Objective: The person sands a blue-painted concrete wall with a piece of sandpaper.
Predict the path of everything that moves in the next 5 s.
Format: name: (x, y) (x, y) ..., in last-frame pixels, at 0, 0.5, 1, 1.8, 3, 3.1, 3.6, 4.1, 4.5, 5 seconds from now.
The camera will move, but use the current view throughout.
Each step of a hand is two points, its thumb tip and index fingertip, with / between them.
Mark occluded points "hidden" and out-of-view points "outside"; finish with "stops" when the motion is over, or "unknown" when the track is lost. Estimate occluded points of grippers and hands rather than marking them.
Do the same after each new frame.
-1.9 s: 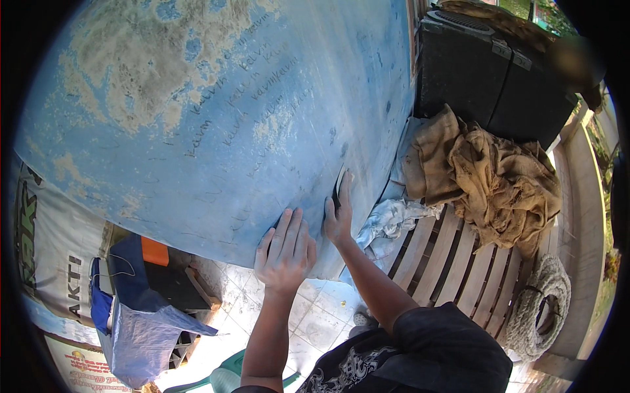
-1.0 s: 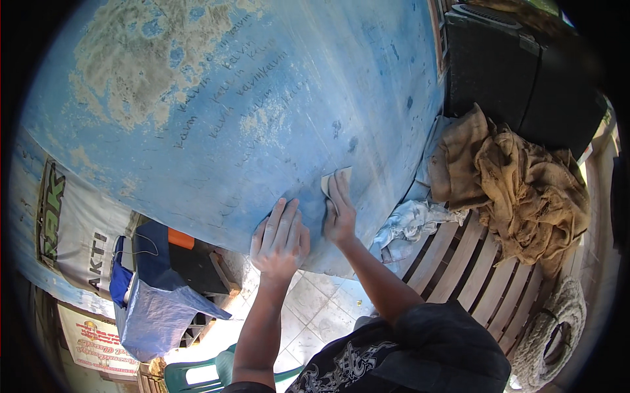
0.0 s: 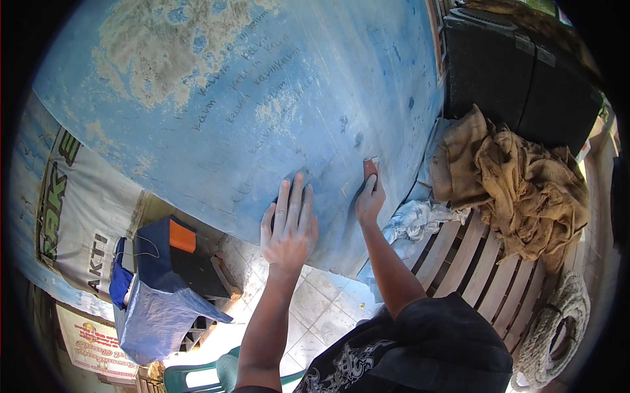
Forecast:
folded piece of gray sandpaper: (371, 167) (357, 169) (351, 167) (364, 173) (331, 180) (329, 177) (342, 178) (363, 175) (353, 177) (342, 180)
left hand: (301, 212)/(307, 190) (301, 213)/(305, 196) (303, 213)/(305, 201) (304, 214)/(306, 209) (311, 217)/(314, 197) (310, 219)/(313, 199) (310, 218)/(314, 200) (309, 218)/(315, 201) (310, 219)/(314, 203) (320, 212)/(332, 189)
right hand: (360, 180)/(360, 166) (353, 183)/(359, 167) (353, 182)/(353, 160) (353, 191)/(356, 172) (329, 200)/(331, 177) (323, 201)/(325, 177) (345, 196)/(345, 174) (354, 193)/(356, 175) (351, 194)/(353, 174) (338, 205)/(333, 189)

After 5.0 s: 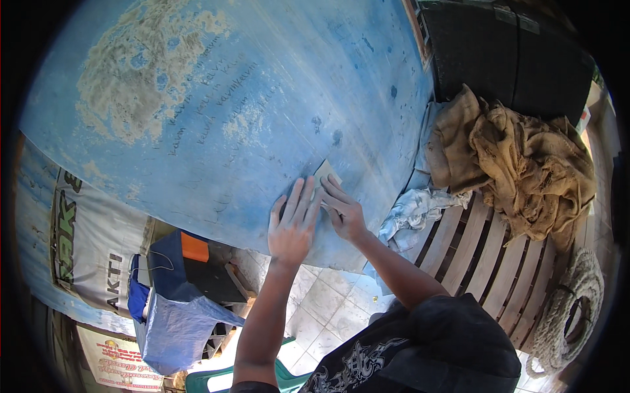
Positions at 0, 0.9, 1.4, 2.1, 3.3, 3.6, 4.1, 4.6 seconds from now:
folded piece of gray sandpaper: (326, 178) (321, 141) (325, 138) (326, 143) (332, 158) (326, 183) (362, 166) (348, 165)
left hand: (308, 211)/(315, 188) (317, 168)/(322, 151) (314, 168)/(319, 157) (313, 157)/(319, 153) (313, 157)/(321, 151) (314, 154)/(329, 127) (323, 154)/(336, 127) (320, 152)/(331, 129)
right hand: (327, 202)/(319, 187) (328, 202)/(358, 170) (326, 219)/(352, 189) (321, 217)/(347, 188) (327, 164)/(332, 137) (331, 198)/(324, 174) (350, 185)/(354, 164) (344, 183)/(350, 162)

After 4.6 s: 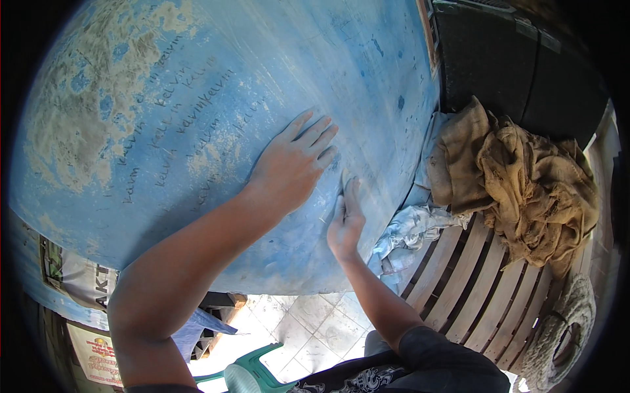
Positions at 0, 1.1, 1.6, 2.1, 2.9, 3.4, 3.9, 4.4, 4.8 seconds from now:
folded piece of gray sandpaper: (348, 185) (326, 218) (361, 194) (362, 176) (358, 186) (336, 175) (338, 193) (319, 209) (327, 205)
left hand: (318, 174)/(332, 147) (321, 173)/(335, 150) (325, 174)/(338, 151) (321, 175)/(334, 155) (293, 229)/(305, 200) (282, 271)/(302, 231) (289, 264)/(303, 229) (289, 262)/(304, 229) unknown
right hand: (343, 205)/(351, 181) (338, 233)/(336, 205) (353, 215)/(359, 185) (350, 199)/(354, 175) (351, 206)/(350, 182) (332, 187)/(334, 166) (328, 208)/(333, 188) (324, 217)/(324, 199) (327, 215)/(329, 195)

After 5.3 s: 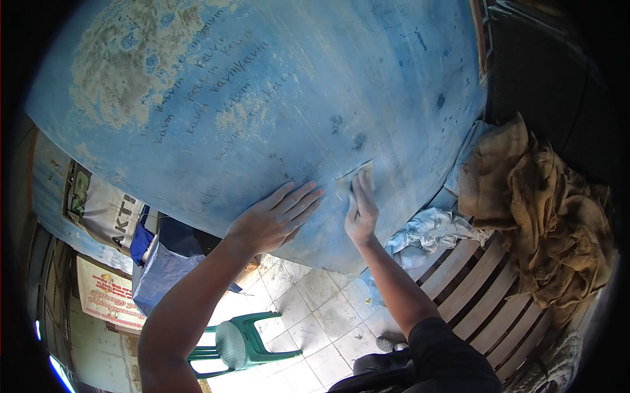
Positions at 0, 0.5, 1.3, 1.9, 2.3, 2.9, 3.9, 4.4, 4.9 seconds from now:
folded piece of gray sandpaper: (355, 179) (398, 158) (383, 159) (388, 154) (382, 156) (327, 190) (342, 176) (327, 189) (330, 190)
right hand: (354, 189)/(357, 174) (380, 172)/(383, 157) (379, 173)/(384, 158) (373, 169)/(381, 155) (365, 171)/(370, 157) (337, 200)/(337, 183) (335, 191)/(348, 167) (334, 199)/(335, 178) (338, 205)/(334, 183)

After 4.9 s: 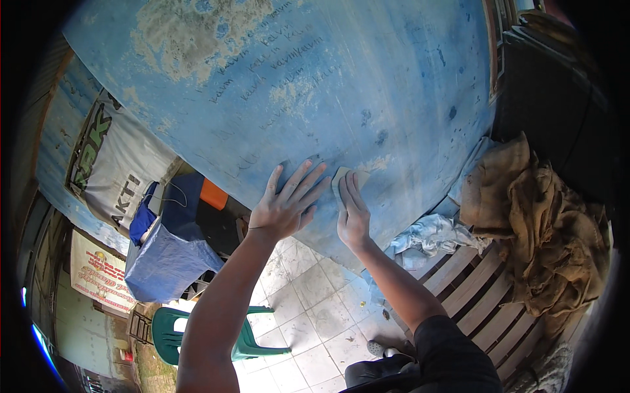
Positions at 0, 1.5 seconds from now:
right hand: (355, 195)/(355, 175) (344, 182)/(353, 162)

